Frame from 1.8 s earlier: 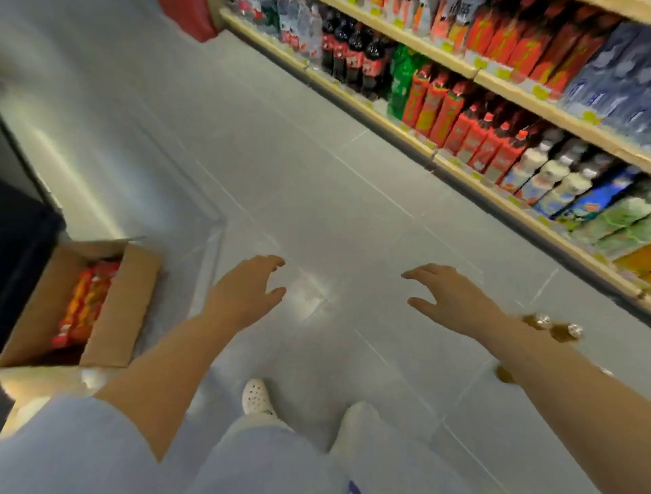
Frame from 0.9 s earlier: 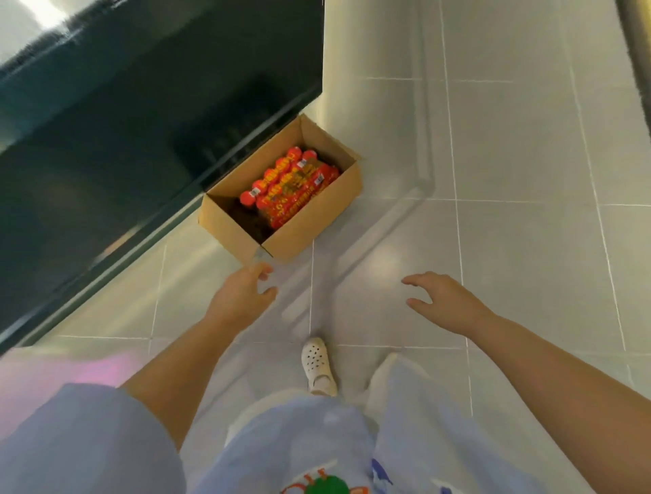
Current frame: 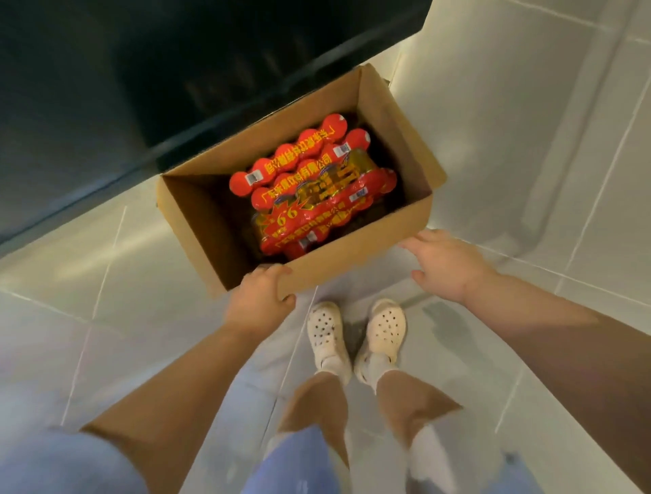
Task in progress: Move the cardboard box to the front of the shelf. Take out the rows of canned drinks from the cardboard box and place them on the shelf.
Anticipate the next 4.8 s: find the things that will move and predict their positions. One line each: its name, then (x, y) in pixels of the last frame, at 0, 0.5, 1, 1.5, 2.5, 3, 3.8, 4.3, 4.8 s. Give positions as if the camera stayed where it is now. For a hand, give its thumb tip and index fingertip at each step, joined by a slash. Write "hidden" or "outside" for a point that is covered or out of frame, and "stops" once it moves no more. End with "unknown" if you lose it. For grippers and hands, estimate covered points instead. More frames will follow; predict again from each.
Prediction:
brown cardboard box: (301, 183) (297, 180) (345, 248) (518, 470) outside outside outside outside outside
red shrink-wrapped row of gold cans: (315, 201) (315, 201) (315, 201) (315, 201) (315, 201) (315, 201) (315, 201) (315, 201) outside
left hand: (293, 291)/(290, 265) (303, 258)/(299, 250) (309, 299)/(303, 291) outside outside outside outside outside outside
right hand: (408, 266)/(395, 237) (379, 217)/(366, 216) (427, 275)/(412, 267) outside outside outside outside outside outside

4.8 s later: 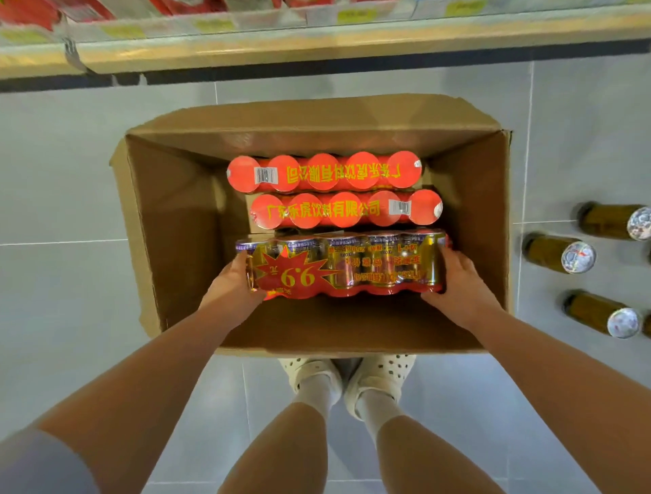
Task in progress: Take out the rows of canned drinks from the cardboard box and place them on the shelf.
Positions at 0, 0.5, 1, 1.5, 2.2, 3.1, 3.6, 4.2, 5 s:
red shrink-wrapped row of gold cans: (342, 265) (343, 264) (350, 221) outside hidden hidden hidden hidden hidden
left hand: (270, 285)/(251, 248) (270, 262)/(243, 251) (61, 197)/(45, 166) unknown
right hand: (418, 288)/(439, 238) (410, 264)/(437, 242) outside unknown

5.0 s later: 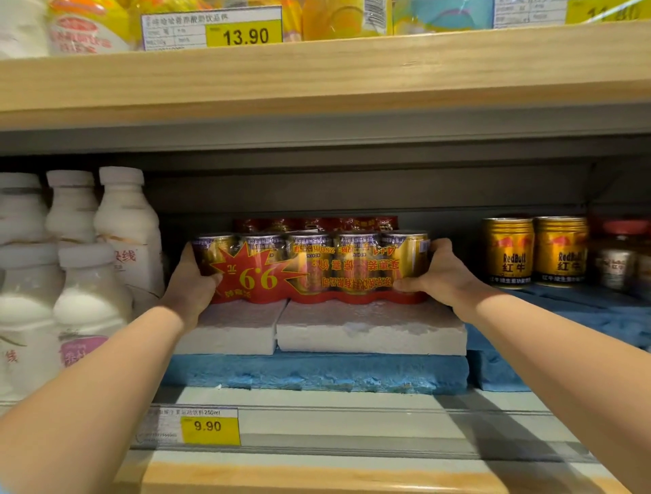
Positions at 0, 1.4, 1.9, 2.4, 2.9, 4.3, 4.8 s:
red shrink-wrapped row of gold cans: (311, 267) (318, 267) (313, 247) stops
left hand: (224, 272)/(210, 242) (234, 273)/(206, 238) (149, 451)/(156, 354) outside unknown
right hand: (394, 286)/(419, 248) (399, 263)/(433, 230) (388, 404)/(432, 346) outside outside unknown

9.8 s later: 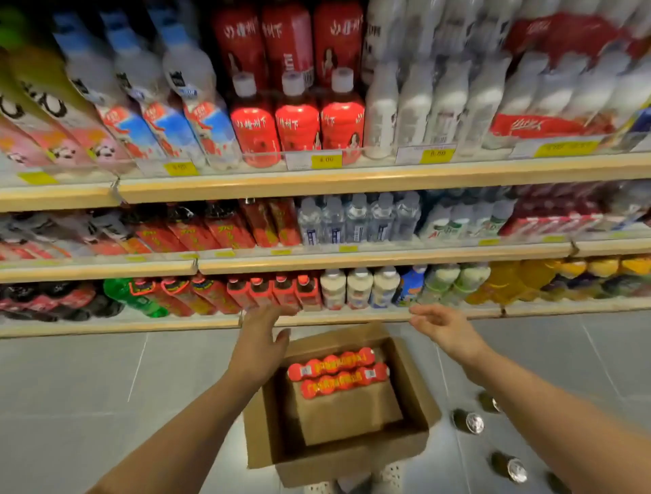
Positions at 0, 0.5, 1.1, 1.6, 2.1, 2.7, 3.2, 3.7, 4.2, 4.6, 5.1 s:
red shrink-wrapped row of gold cans: (345, 380) (345, 380) (343, 385) (345, 388) (349, 405) (354, 309) (375, 156) outside outside outside outside
left hand: (286, 325)/(297, 309) (303, 403)/(310, 392) (315, 407)/(307, 377) (315, 403)/(306, 377) (307, 418)/(300, 392) (275, 324)/(268, 277) (222, 192)/(200, 83) outside unknown
right hand: (414, 324)/(410, 316) (391, 383)/(386, 379) (379, 387)/(379, 362) (377, 387)/(378, 369) (391, 411)/(394, 387) (427, 343)/(440, 291) (525, 220)/(586, 96) unknown

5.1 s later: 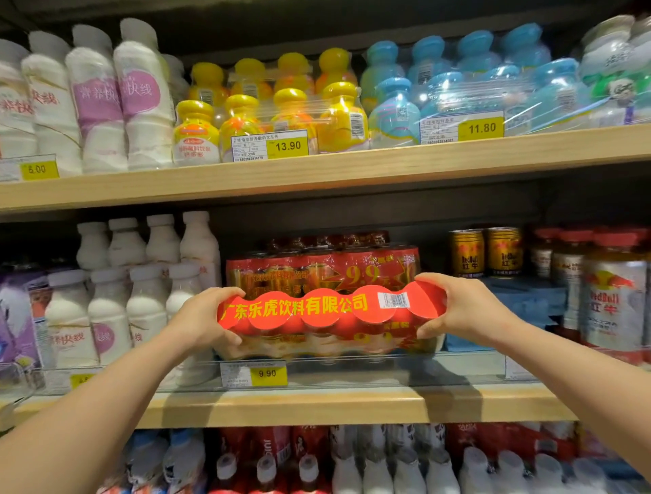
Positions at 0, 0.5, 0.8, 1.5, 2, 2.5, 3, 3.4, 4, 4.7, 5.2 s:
red shrink-wrapped row of gold cans: (331, 320) (325, 327) (325, 331) (316, 348) (304, 356) hidden hidden hidden hidden hidden hidden
left hand: (241, 344)/(245, 291) (243, 337)/(239, 295) (242, 336)/(243, 305) (232, 344)/(246, 303) (212, 465)/(217, 411) outside outside outside outside outside outside
right hand: (410, 331)/(411, 274) (401, 325)/(408, 280) (397, 325)/(406, 285) (394, 327)/(404, 293) (362, 489)/(374, 425) outside outside outside outside outside outside

